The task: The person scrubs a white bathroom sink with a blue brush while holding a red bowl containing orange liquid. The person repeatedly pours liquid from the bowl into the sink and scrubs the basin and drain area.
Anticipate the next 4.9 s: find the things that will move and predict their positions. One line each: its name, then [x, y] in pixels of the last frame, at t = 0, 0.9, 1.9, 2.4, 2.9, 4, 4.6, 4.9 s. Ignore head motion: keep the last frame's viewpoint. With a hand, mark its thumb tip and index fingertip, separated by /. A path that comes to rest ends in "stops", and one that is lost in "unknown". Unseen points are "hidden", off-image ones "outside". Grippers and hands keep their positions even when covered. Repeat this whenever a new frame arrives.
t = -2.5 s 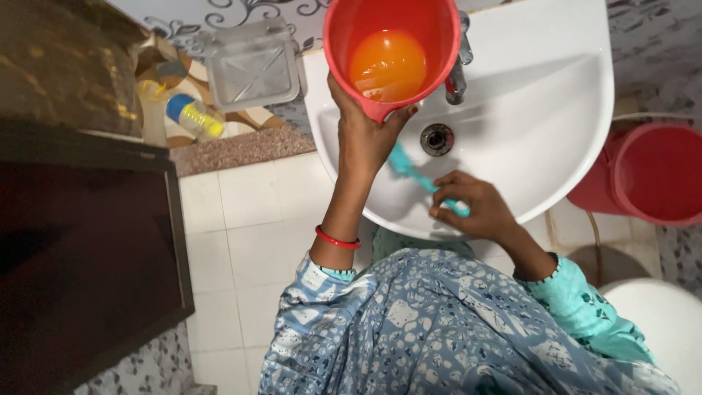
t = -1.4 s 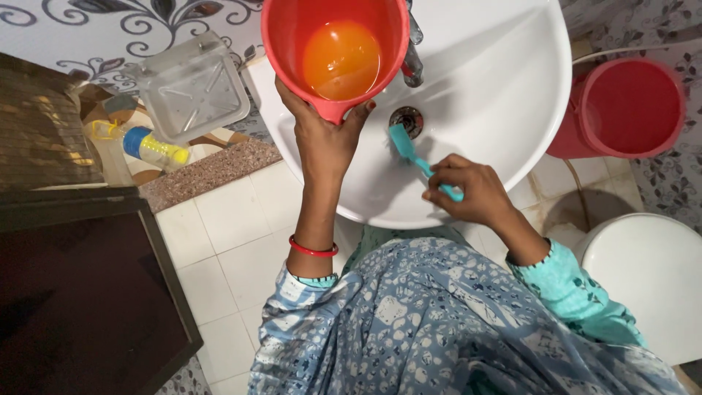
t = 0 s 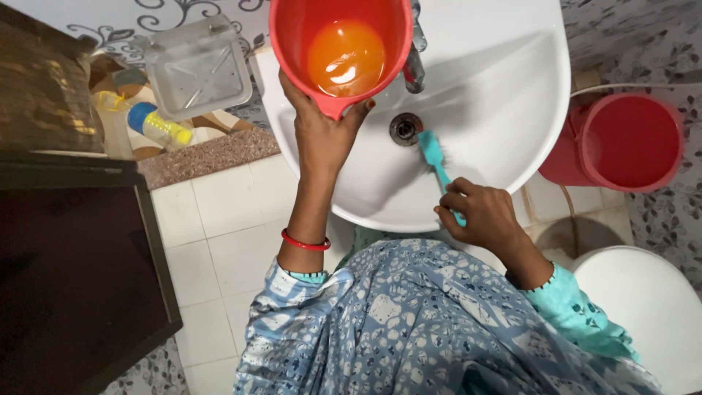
red plastic mug: [341, 42] [341, 39] [345, 36] [342, 45] [336, 42] [332, 32] [338, 27] [338, 27]
turquoise scrub brush: [441, 176] [456, 166] [467, 135] [416, 177] [393, 190] [400, 182] [404, 159] [407, 165]
left hand: [368, 98]/[286, 58] [371, 100]/[281, 60] [363, 102]/[288, 49] [363, 102]/[289, 48] [365, 96]/[289, 42] [361, 89]/[277, 44] [365, 91]/[282, 44] [365, 92]/[285, 47]
right hand: [440, 202]/[445, 199] [441, 198]/[446, 201] [441, 178]/[444, 179] [419, 210]/[423, 206] [409, 207]/[410, 200] [414, 188]/[418, 185] [414, 180]/[419, 177] [422, 183]/[424, 178]

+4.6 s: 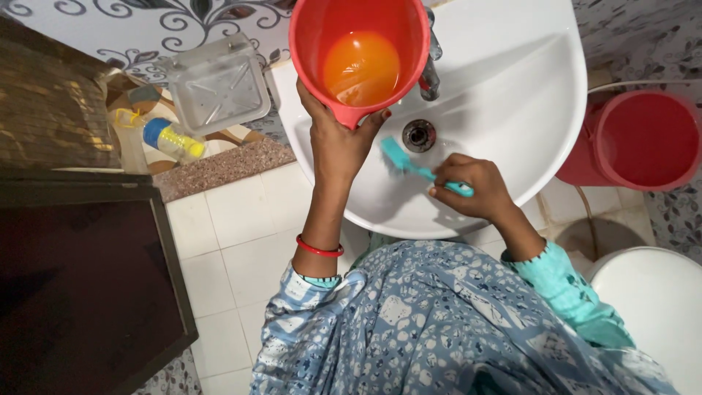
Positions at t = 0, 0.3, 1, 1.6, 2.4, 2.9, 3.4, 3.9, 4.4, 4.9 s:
turquoise scrub brush: [423, 172] [426, 179] [430, 193] [435, 177] [459, 170] [453, 182] [490, 138] [486, 134] [458, 149] [487, 162]
right hand: [435, 193]/[439, 190] [442, 196]/[444, 191] [442, 202]/[446, 200] [444, 202]/[448, 198] [451, 201]/[456, 203] [457, 207]/[463, 208] [463, 180]/[469, 183] [461, 176]/[466, 176] [454, 190]/[457, 185] [480, 199]/[480, 195]

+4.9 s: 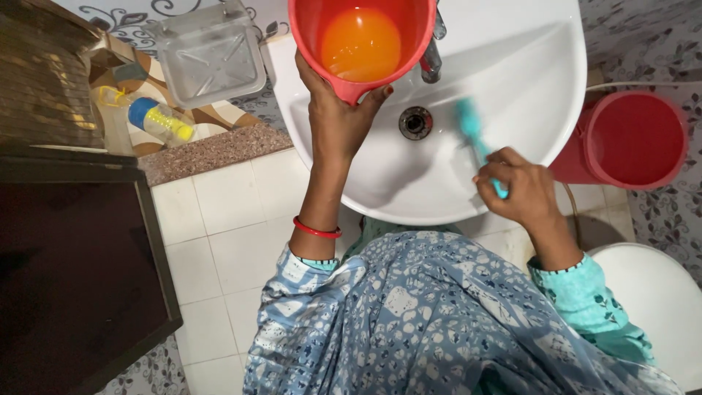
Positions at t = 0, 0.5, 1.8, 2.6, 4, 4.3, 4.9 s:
red plastic mug: [362, 26] [358, 26] [382, 22] [378, 21] [360, 55] [358, 56] [363, 28]
turquoise scrub brush: [482, 149] [495, 154] [446, 178] [417, 173] [496, 144] [474, 190] [467, 152]
left hand: [389, 84]/[304, 39] [384, 83]/[302, 39] [395, 92]/[325, 29] [399, 86]/[308, 38] [388, 89]/[297, 58] [389, 88]/[298, 57] [392, 85]/[310, 51]
right hand: [472, 186]/[473, 182] [489, 197]/[488, 191] [451, 200]/[450, 192] [429, 216]/[431, 203] [491, 180]/[494, 176] [498, 199]/[494, 194] [467, 187]/[467, 181]

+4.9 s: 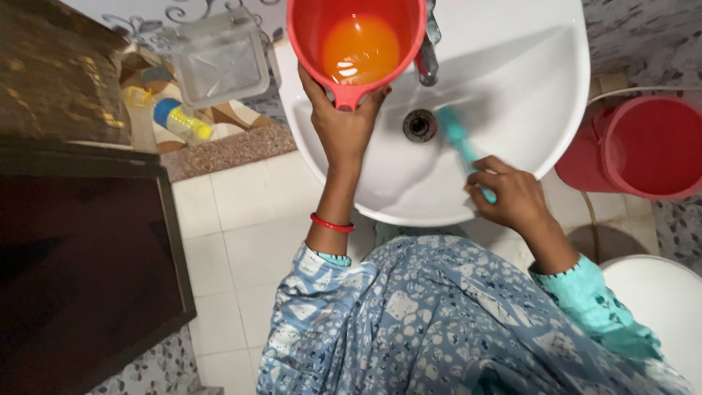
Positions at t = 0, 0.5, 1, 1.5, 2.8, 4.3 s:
red plastic mug: [356, 32] [364, 31] [365, 36] [363, 37] [374, 29] [365, 38]
turquoise scrub brush: [467, 156] [451, 169] [412, 189] [427, 199] [485, 165] [434, 195]
left hand: [386, 87]/[306, 54] [387, 94]/[312, 49] [387, 95]/[310, 49] [386, 96]/[308, 49] [396, 103]/[291, 61] [389, 95]/[366, 80]
right hand: [467, 191]/[467, 185] [464, 196]/[460, 190] [439, 215]/[436, 206] [453, 223]/[453, 217] [486, 203]/[481, 198] [459, 217]/[454, 211]

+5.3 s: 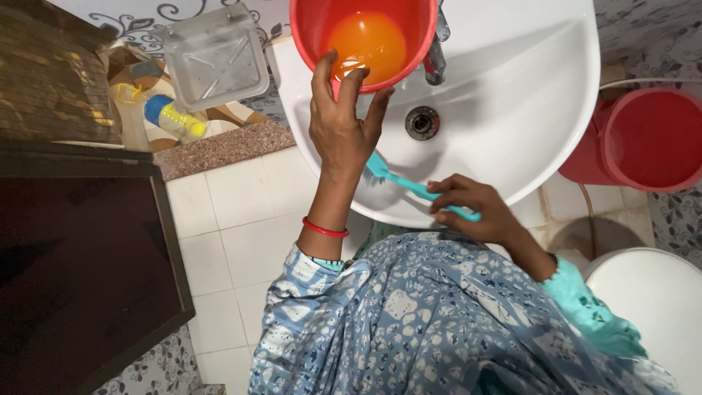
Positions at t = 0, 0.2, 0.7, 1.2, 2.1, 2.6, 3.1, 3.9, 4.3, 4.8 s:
turquoise scrub brush: [417, 189] [481, 150] [426, 180] [449, 195] [442, 176] [494, 132] [471, 131] [433, 195] [465, 179] [488, 172]
right hand: [440, 214]/[438, 205] [477, 184]/[477, 178] [448, 203]/[444, 195] [476, 210]/[473, 205] [451, 209]/[450, 203] [476, 184]/[477, 179] [455, 175]/[456, 167] [460, 214]/[458, 210] [478, 207]/[477, 199] [488, 202]/[489, 196]

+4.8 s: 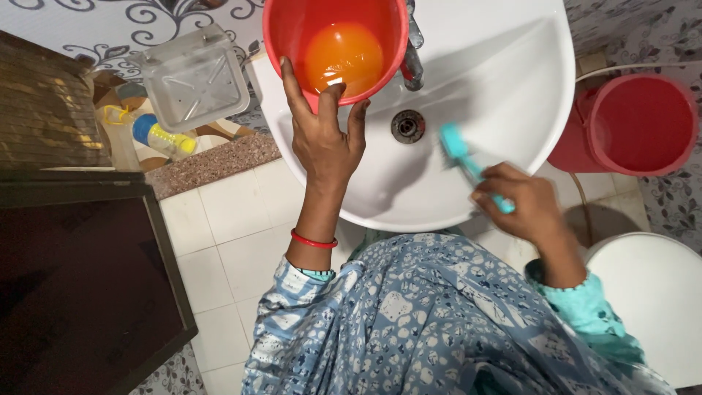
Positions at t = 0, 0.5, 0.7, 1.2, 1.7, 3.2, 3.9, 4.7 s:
red plastic mug: [336, 39] [336, 37] [335, 38] [336, 36] [336, 33] [330, 33] [324, 44] [319, 51]
turquoise scrub brush: [475, 171] [463, 145] [406, 191] [415, 161] [497, 126] [462, 148] [450, 177] [437, 185]
left hand: [365, 96]/[340, 83] [365, 98]/[340, 86] [365, 99]/[340, 86] [363, 100]/[342, 86] [362, 99]/[341, 86] [347, 98]/[303, 66] [344, 97]/[251, 81] [345, 97]/[257, 77]
right hand: [477, 201]/[478, 195] [454, 189]/[455, 182] [427, 212]/[423, 206] [424, 199]/[423, 188] [464, 186]/[470, 182] [453, 176]/[460, 177] [461, 192]/[468, 188] [456, 200]/[461, 194]

